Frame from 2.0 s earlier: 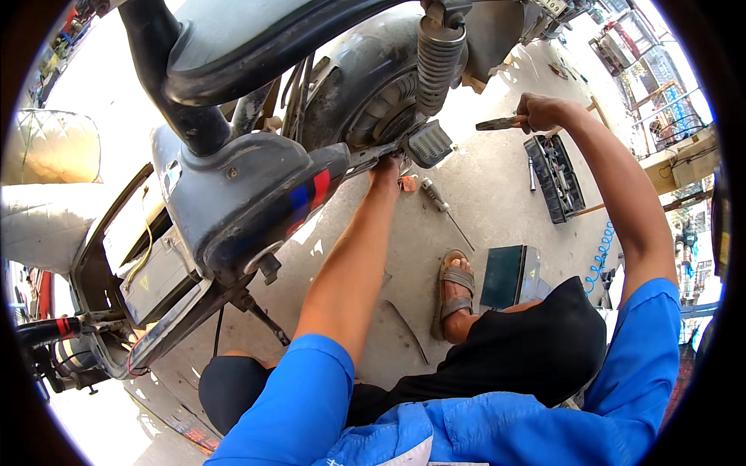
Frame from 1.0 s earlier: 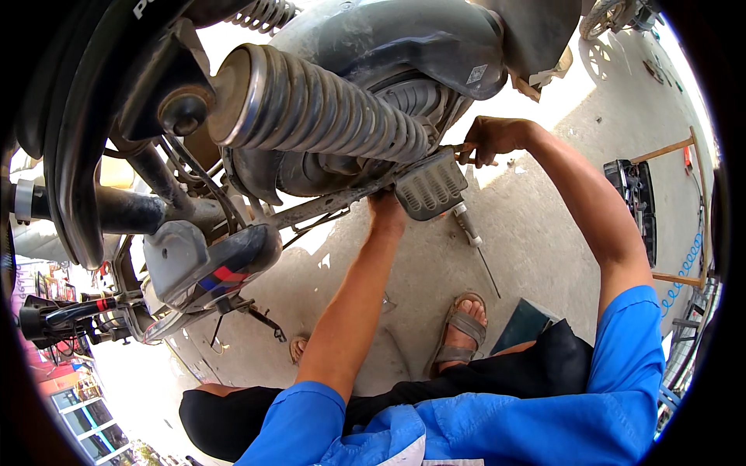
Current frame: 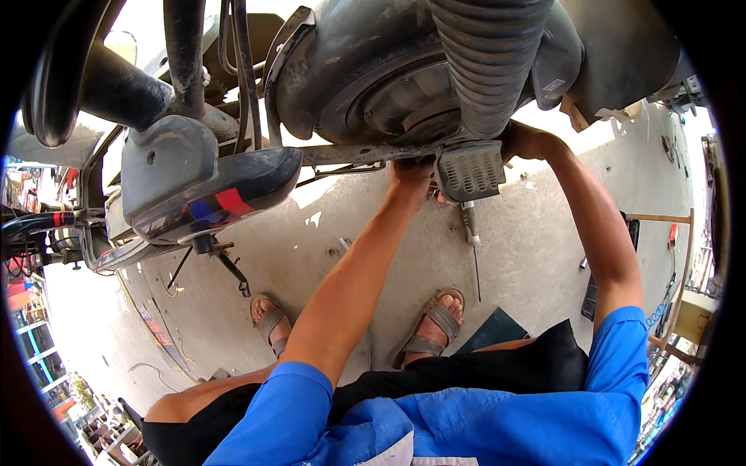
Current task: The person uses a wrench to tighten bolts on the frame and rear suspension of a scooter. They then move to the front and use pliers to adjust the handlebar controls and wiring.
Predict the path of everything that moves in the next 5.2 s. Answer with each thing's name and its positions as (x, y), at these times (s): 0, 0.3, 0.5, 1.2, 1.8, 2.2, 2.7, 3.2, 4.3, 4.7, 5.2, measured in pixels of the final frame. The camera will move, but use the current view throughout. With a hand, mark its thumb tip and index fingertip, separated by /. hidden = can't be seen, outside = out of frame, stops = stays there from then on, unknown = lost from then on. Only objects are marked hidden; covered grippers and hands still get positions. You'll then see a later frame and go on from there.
orange-handled pliers: (503, 182) (507, 191) (510, 197) stops

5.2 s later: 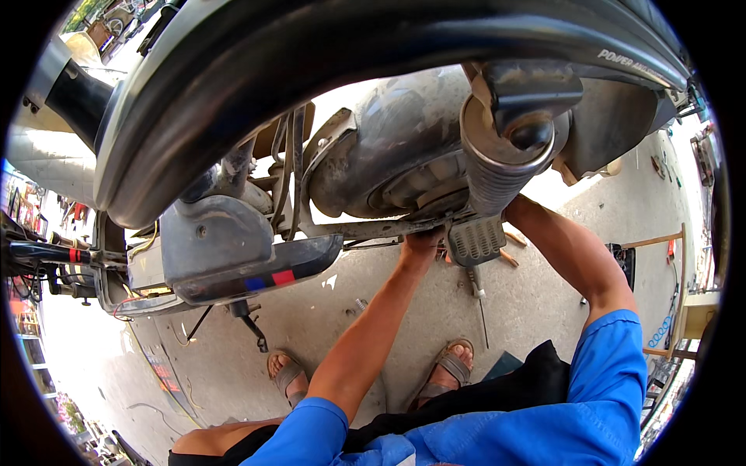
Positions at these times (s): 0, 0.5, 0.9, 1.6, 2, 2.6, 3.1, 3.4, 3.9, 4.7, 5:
right hand: (440, 178)/(432, 178) (441, 176)/(433, 176) (441, 177)/(433, 177) (442, 179)/(434, 179) (444, 178)/(436, 178) (444, 180)/(437, 179) (453, 183)/(444, 183) (456, 186)/(447, 186) (457, 188)/(448, 188) (462, 190)/(453, 191) (470, 195)/(461, 197)

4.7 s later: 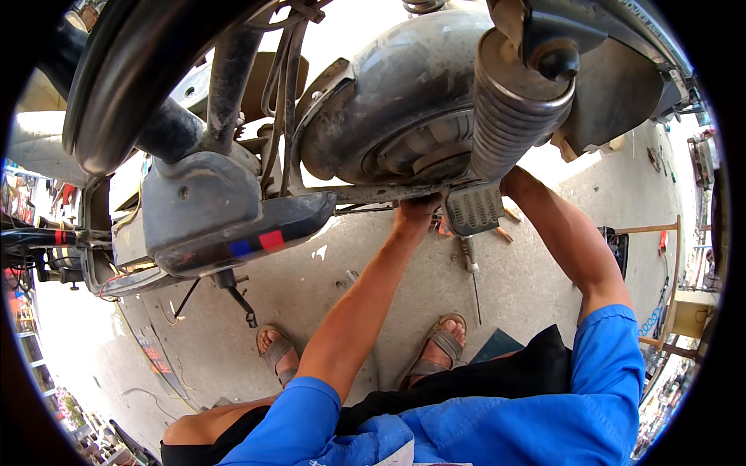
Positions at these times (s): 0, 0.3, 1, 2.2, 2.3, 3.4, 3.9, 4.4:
orange-handled pliers: (506, 225) (506, 225) (500, 228) (493, 225) (492, 227) (439, 271) hidden hidden
left hand: (439, 189)/(431, 172) (439, 187)/(430, 168) (437, 193)/(432, 182) (407, 210)/(409, 203) (414, 210)/(416, 205) (373, 353)/(369, 332) unknown
right hand: (456, 160)/(447, 162) (465, 166)/(455, 168) (492, 231)/(492, 228) (499, 227)/(500, 228) (500, 225)/(496, 222) (472, 291)/(478, 283) unknown

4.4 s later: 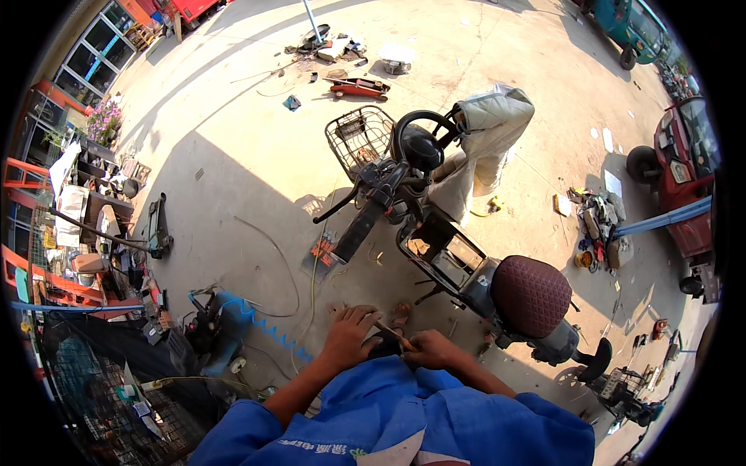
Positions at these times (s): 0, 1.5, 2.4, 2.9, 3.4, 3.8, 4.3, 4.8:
orange-handled pliers: (396, 337) (401, 140) (406, 141) (403, 135) (392, 134) (405, 136) stops
left hand: (378, 338)/(378, 315) (361, 241)/(348, 202) (379, 245)/(365, 219) (368, 203)/(365, 197) (378, 174)/(387, 182) (383, 175)/(389, 184) (386, 174)/(387, 180) (383, 169)/(386, 177)
right hand: (404, 358)/(410, 352) (397, 158)/(410, 156) (396, 154)/(406, 149) (397, 145)/(409, 140) (389, 143)/(400, 136) (401, 145)/(408, 138) stops

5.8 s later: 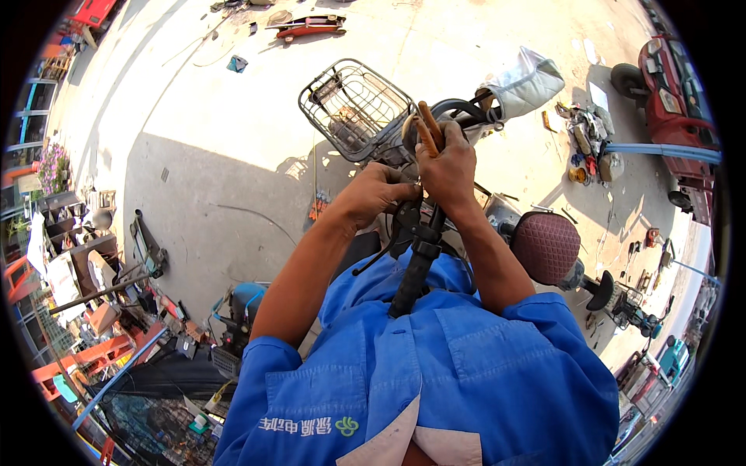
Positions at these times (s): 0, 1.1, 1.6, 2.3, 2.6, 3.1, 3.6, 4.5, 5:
orange-handled pliers: (429, 130) (427, 131) (423, 131) (394, 125) (391, 121) (391, 119) stops
left hand: (417, 190)/(416, 194) (416, 191)/(413, 191) (413, 188)/(411, 190) (390, 177)/(389, 179) (391, 175)/(388, 181) (392, 173)/(390, 179) (392, 171)/(387, 180) (393, 170)/(390, 175) (393, 176)/(394, 177)
right hand: (424, 145)/(434, 136) (424, 144)/(433, 134) (422, 144)/(431, 135) (401, 143)/(413, 132) (402, 142)/(413, 128) stops

